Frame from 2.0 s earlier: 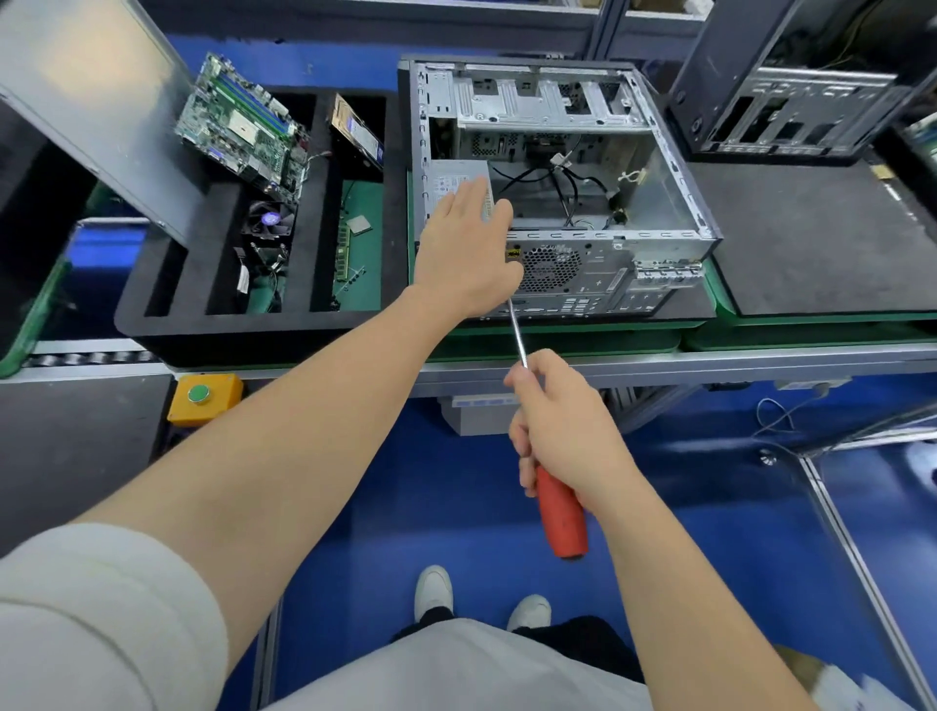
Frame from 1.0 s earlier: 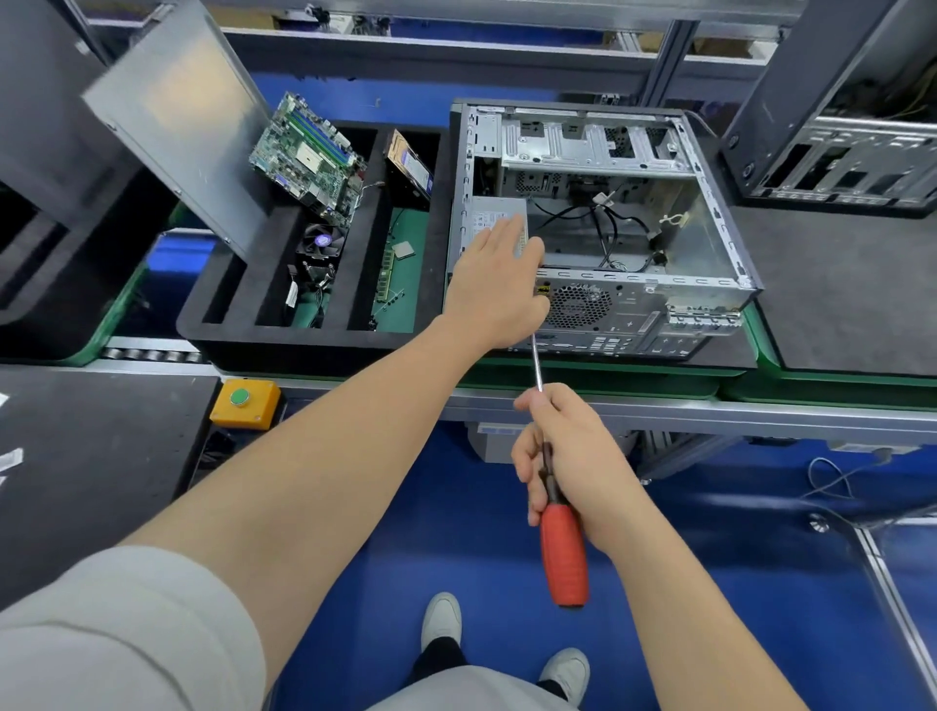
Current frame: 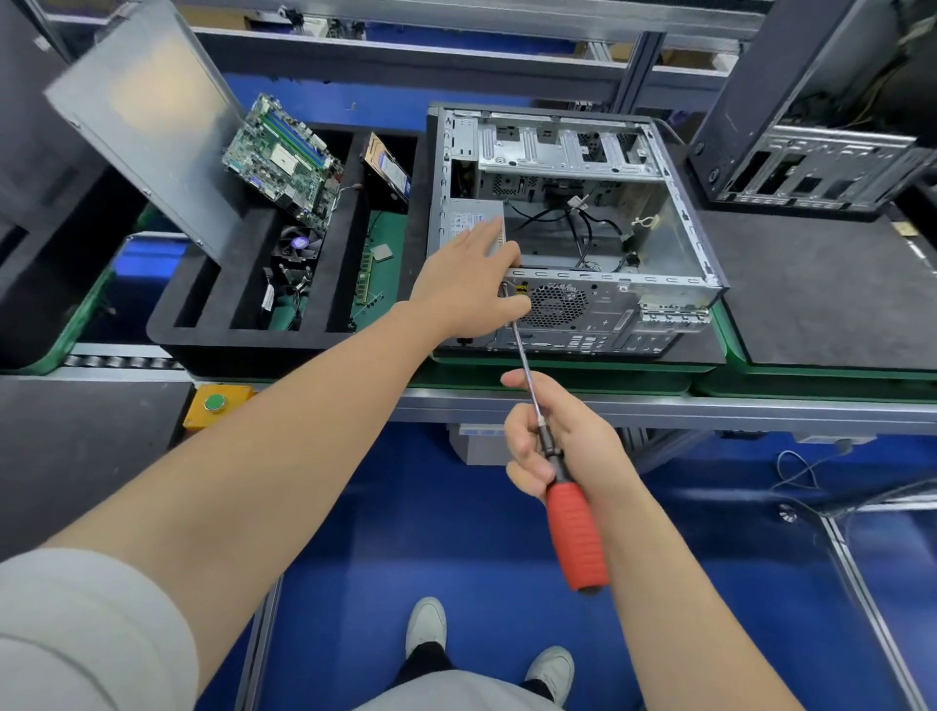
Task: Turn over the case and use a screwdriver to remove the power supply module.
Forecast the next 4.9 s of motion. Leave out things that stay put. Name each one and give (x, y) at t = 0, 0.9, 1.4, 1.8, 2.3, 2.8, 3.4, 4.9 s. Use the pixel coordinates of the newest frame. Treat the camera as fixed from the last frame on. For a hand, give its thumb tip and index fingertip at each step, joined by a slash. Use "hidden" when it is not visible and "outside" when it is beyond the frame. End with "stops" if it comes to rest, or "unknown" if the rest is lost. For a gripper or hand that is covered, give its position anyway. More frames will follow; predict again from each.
red-handled screwdriver: (561, 476) (558, 493) (548, 567) (574, 485) (558, 570) (563, 502) (546, 532) (553, 490)
left hand: (520, 297)/(510, 265) (520, 290)/(506, 266) (519, 299)/(506, 266) (513, 288)/(505, 265) (521, 307)/(504, 231) stops
right hand: (525, 386)/(499, 384) (516, 396)/(497, 387) (526, 413)/(518, 400) (522, 392)/(497, 386) (531, 423)/(522, 407) (513, 394)/(501, 389) (525, 399)/(523, 416) (515, 383)/(490, 386)

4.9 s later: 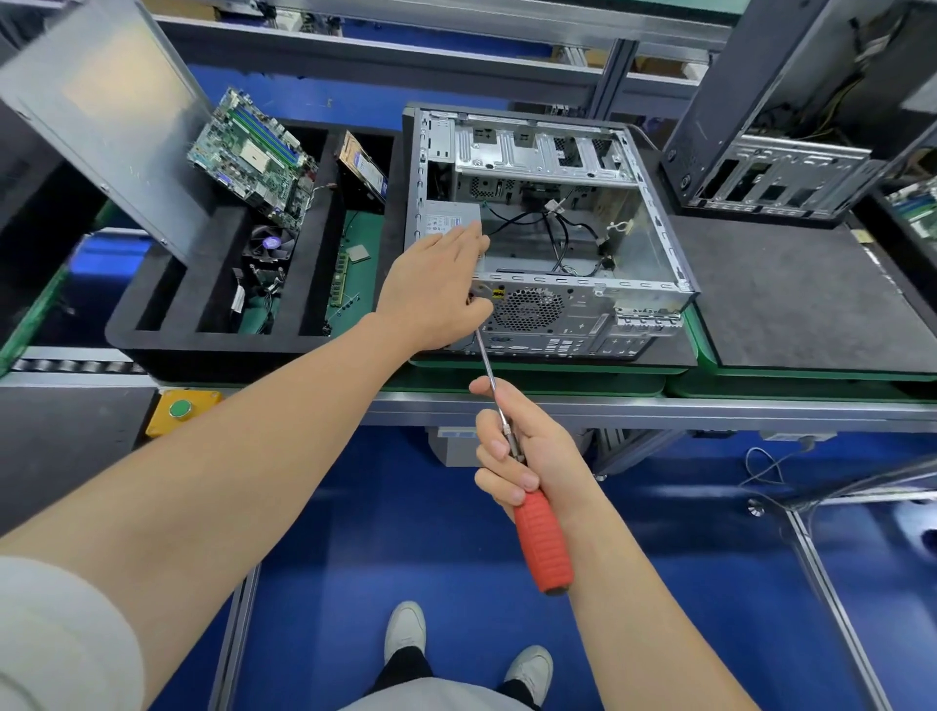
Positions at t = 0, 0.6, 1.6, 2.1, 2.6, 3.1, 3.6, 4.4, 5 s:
red-handled screwdriver: (530, 495) (530, 495) (440, 454) (389, 384) (426, 426) (471, 497) (471, 490) (452, 519) (446, 509)
left hand: (481, 294)/(480, 235) (447, 324)/(461, 319) (354, 309)/(358, 308) (340, 301)/(336, 297) (368, 309)/(381, 318) (411, 302)/(438, 306) (419, 299)/(448, 303) (430, 296)/(451, 306) (447, 263)/(407, 231)
right hand: (492, 389)/(467, 391) (490, 388)/(463, 390) (400, 386)/(379, 394) (357, 333)/(342, 335) (383, 367)/(380, 373) (429, 416)/(421, 428) (434, 412)/(423, 419) (433, 394)/(405, 392) (426, 413)/(404, 410)

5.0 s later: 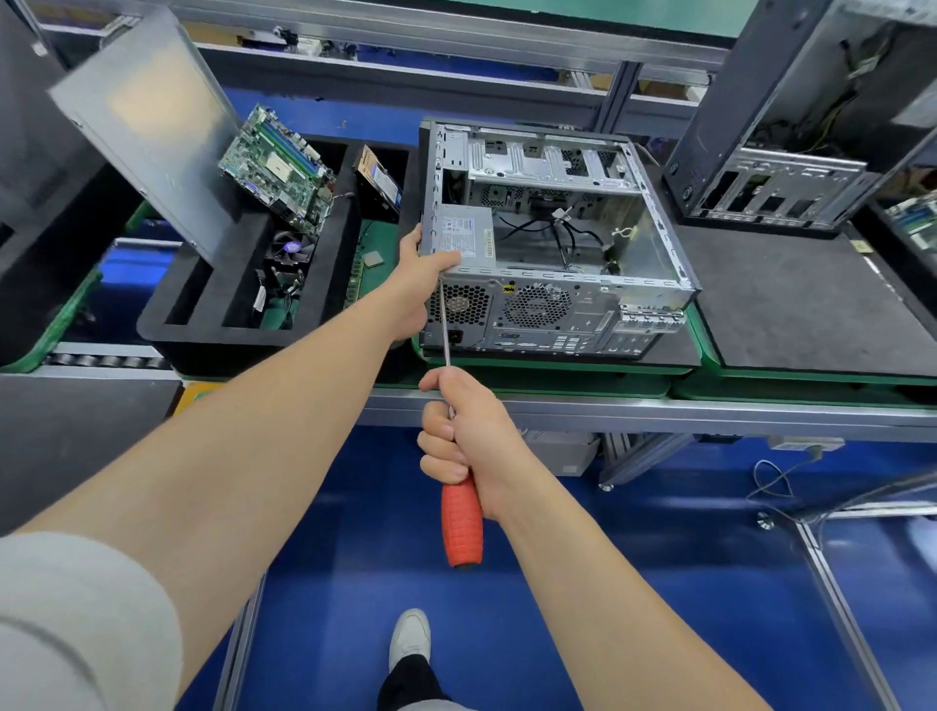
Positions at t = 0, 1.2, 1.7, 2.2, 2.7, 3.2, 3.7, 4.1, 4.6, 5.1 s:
red-handled screwdriver: (460, 487) (456, 496) (444, 479) (458, 476) (459, 472) (442, 507) (473, 499) (475, 515) (479, 536) (456, 460)
left hand: (461, 261)/(423, 233) (458, 260)/(421, 232) (465, 265)/(456, 306) (467, 266)/(449, 293) (468, 265)/(444, 294) (469, 266)/(447, 294) (466, 267)/(444, 295) (467, 268)/(446, 295) (446, 266)/(439, 293) (436, 294)/(455, 302)
right hand: (441, 396)/(421, 392) (441, 394)/(438, 393) (431, 379)/(425, 388) (444, 376)/(430, 381) (446, 371)/(428, 383) (428, 389)/(407, 395) (452, 398)/(431, 407) unknown

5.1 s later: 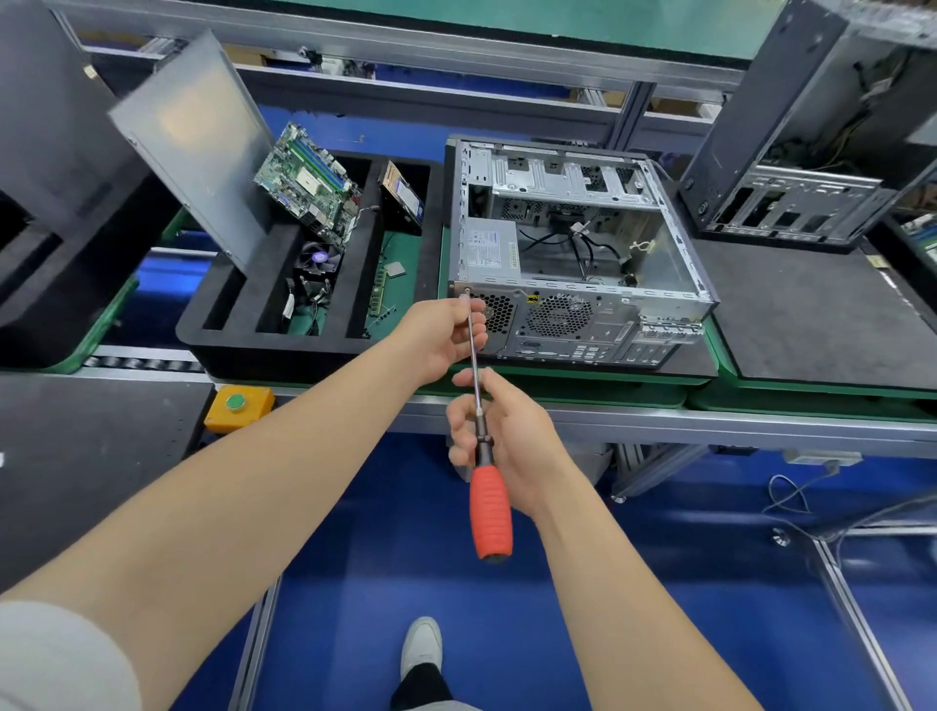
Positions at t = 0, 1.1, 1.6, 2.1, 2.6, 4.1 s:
red-handled screwdriver: (485, 462) (486, 474) (509, 518) (503, 497) (498, 475) (495, 471)
left hand: (463, 303)/(481, 311) (475, 306)/(490, 302) (473, 275)/(488, 303) (473, 277)/(476, 299) (471, 276)/(487, 298) (466, 277)/(466, 295)
right hand: (469, 376)/(452, 385) (469, 369)/(452, 374) (481, 382)/(487, 376) unknown

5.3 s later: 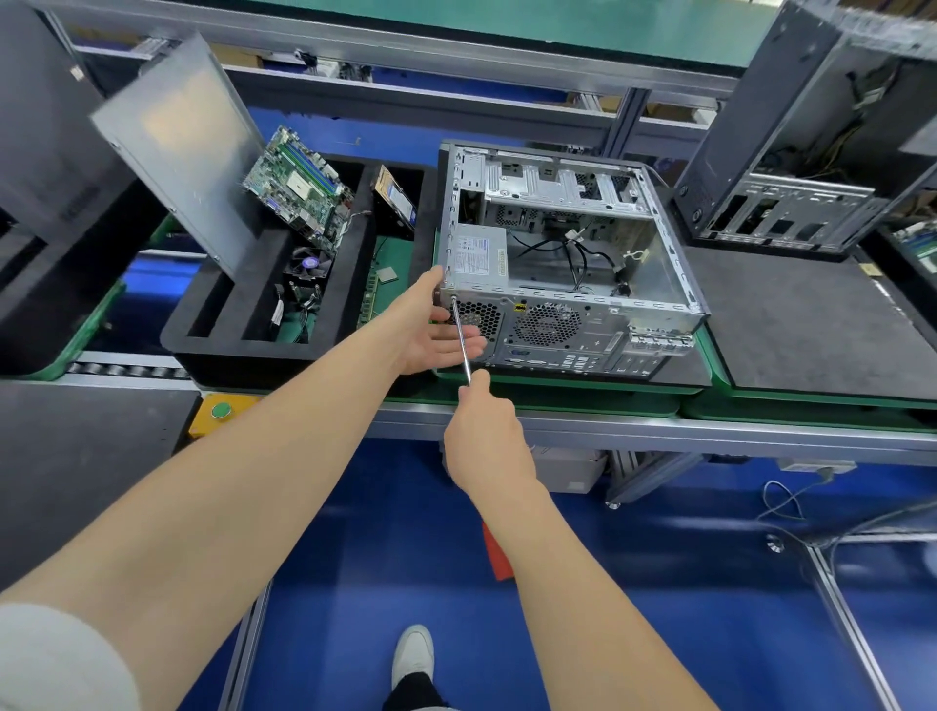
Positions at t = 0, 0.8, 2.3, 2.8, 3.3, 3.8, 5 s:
red-handled screwdriver: (495, 548) (452, 493) (437, 488) (446, 500) (461, 478) (445, 488) (456, 504)
left hand: (453, 272)/(456, 321) (438, 295)/(455, 320) (456, 276)/(441, 301) (455, 272)/(451, 299) (448, 268)/(454, 298) (459, 296)/(469, 308) (460, 310)/(475, 309)
right hand: (467, 400)/(472, 395) (441, 384)/(427, 390) (437, 396)/(423, 400) (440, 406)/(441, 404) (448, 370)/(428, 364) (439, 383)/(422, 389) (448, 395)/(432, 400)

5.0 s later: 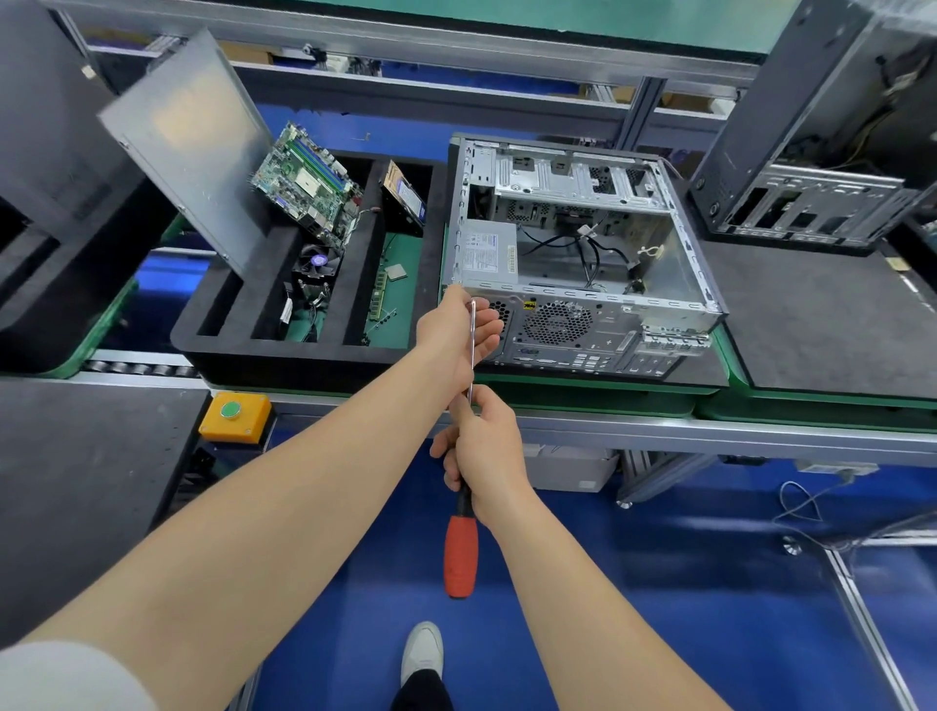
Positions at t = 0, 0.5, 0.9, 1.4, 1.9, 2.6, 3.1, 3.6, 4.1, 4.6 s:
red-handled screwdriver: (464, 509) (460, 456) (448, 432) (451, 455) (509, 520) (458, 504) (464, 503) (450, 498) (446, 518) (456, 570)
left hand: (468, 309)/(484, 309) (396, 319)/(404, 324) (398, 311)/(392, 321) (403, 313)/(416, 332) (463, 372)/(463, 370) (443, 368)/(451, 360) (442, 367)/(449, 358) (449, 365)/(459, 374) (468, 251)/(463, 264) (475, 270)/(447, 264)
right hand: (456, 396)/(440, 401) (430, 362)/(416, 379) (422, 352)/(404, 362) (424, 371)/(409, 403) (490, 447)/(475, 453) (449, 428)/(436, 433) (453, 428)/(437, 432) (445, 414)/(427, 431) (445, 422)/(434, 444) (459, 429)/(441, 455)

